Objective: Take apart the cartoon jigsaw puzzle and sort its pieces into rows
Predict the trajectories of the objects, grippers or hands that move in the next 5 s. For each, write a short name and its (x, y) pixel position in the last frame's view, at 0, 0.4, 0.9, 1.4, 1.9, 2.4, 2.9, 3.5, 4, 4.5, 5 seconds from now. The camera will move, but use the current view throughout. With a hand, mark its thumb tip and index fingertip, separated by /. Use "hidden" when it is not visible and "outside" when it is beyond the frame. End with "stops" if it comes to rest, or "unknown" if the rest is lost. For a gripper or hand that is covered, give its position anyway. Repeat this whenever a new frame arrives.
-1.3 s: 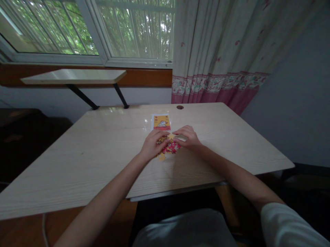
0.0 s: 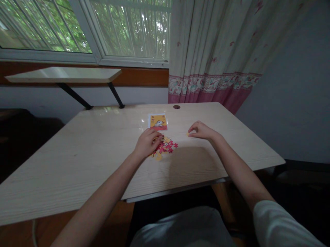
pink puzzle piece: (176, 145) (176, 145) (176, 145) (177, 145) (179, 144) (169, 134) (168, 135) (168, 135) (169, 135) (169, 136) (191, 136)
left hand: (161, 137)/(162, 137) (161, 137)/(162, 138) (156, 134)/(157, 135) (159, 137)/(160, 137) (160, 138)/(161, 138) (166, 139)/(166, 134) (165, 138)/(166, 132) (166, 138)/(166, 133) (166, 138)/(166, 133) (167, 139)/(167, 133) (155, 133)/(157, 130)
right hand: (189, 135)/(188, 133) (191, 135)/(190, 133) (184, 136)/(182, 136) (178, 145)/(176, 145) (182, 146)/(179, 145) (170, 135)/(171, 134) (170, 135)/(170, 132) (170, 138)/(168, 132) (170, 138)/(169, 132) (171, 139)/(171, 134) (192, 138)/(191, 135)

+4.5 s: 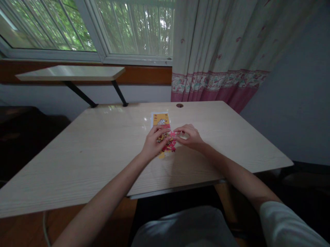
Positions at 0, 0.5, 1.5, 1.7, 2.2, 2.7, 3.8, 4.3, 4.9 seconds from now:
pink puzzle piece: (172, 134) (194, 135) (194, 136) (190, 135) (188, 134) (190, 130) stops
left hand: (170, 137)/(170, 131) (158, 132)/(160, 129) (159, 133)/(160, 132) (159, 133)/(160, 132) (160, 134)/(161, 133) (160, 134)/(161, 133) (159, 130)/(160, 127) (155, 131)/(156, 128) (164, 140)/(166, 139)
right hand: (174, 138)/(174, 133) (195, 137)/(194, 134) (193, 136)/(190, 134) (190, 134)/(187, 133) (189, 134)/(185, 133) (189, 130)/(187, 129) (190, 129)/(188, 129) (191, 129)/(190, 130) (172, 140)/(169, 135)

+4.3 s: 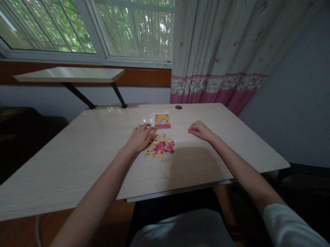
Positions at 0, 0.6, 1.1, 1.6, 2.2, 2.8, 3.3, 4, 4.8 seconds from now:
yellow puzzle piece: hidden (168, 140) (167, 139) (168, 137) (168, 136) (175, 131) (182, 124) (185, 117) (184, 115)
left hand: (154, 133)/(155, 129) (163, 142)/(164, 141) (163, 139)/(165, 139) (169, 140)/(166, 135) (168, 138)/(166, 136) (169, 139)/(168, 132) (167, 137)/(165, 136) (156, 135)/(156, 133) (153, 134)/(154, 132)
right hand: (189, 131)/(188, 132) (171, 142)/(168, 137) (169, 141)/(167, 139) (170, 141)/(168, 136) (169, 139)/(171, 137) (177, 135)/(178, 131) (184, 126)/(184, 123) (185, 117)/(185, 115) (186, 116)/(185, 114)

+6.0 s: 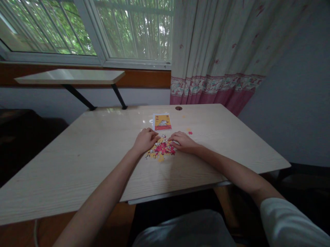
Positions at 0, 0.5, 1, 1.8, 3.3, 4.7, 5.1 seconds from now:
yellow puzzle piece: (157, 137) (157, 135) (166, 135) (169, 136) (184, 120) (189, 117) (189, 116)
left hand: (159, 137)/(158, 135) (160, 137)/(158, 138) (169, 138)/(164, 134) (167, 142)/(167, 134) (162, 139)/(163, 136) stops
right hand: (170, 144)/(168, 141) (170, 144)/(168, 142) (169, 142)/(166, 137) (172, 139)/(172, 138) (183, 123)/(183, 120) (189, 118)/(188, 117) (192, 114)/(189, 115)

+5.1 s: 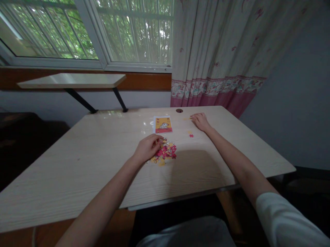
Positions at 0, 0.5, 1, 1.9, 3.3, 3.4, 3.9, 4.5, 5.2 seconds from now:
yellow puzzle piece: hidden (169, 142) (169, 144) (169, 141) (170, 139) (170, 139) (169, 139) (170, 140) (195, 117)
left hand: (161, 142)/(163, 140) (159, 142)/(161, 142) (162, 144)/(163, 145) (166, 147)/(167, 147) (168, 143)/(167, 138) (168, 143)/(167, 138) (168, 143)/(167, 139) (168, 144)/(168, 139) (160, 140)/(159, 140)
right hand: (192, 117)/(190, 118) (173, 144)/(169, 141) (172, 148)/(170, 145) (171, 143)/(169, 140) (172, 143)/(170, 137) (172, 143)/(170, 137) (172, 143)/(170, 138) (172, 144)/(171, 138) (196, 119)/(197, 116)

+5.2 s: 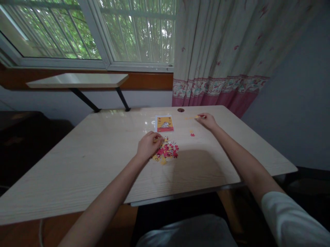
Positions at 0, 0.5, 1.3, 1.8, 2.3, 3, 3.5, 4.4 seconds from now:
left hand: (162, 139)/(161, 139) (159, 138)/(158, 138) (158, 138)/(158, 138) (159, 138)/(158, 139) (159, 138)/(158, 139) (159, 138)/(159, 139) (158, 139)/(159, 140) (166, 146)/(167, 145)
right hand: (197, 118)/(198, 116) (199, 118)/(199, 116) (197, 118)/(197, 117) (196, 118)/(196, 117) (193, 118)/(192, 117) (196, 118)/(195, 118) (190, 119)/(188, 119) (176, 143)/(176, 142)

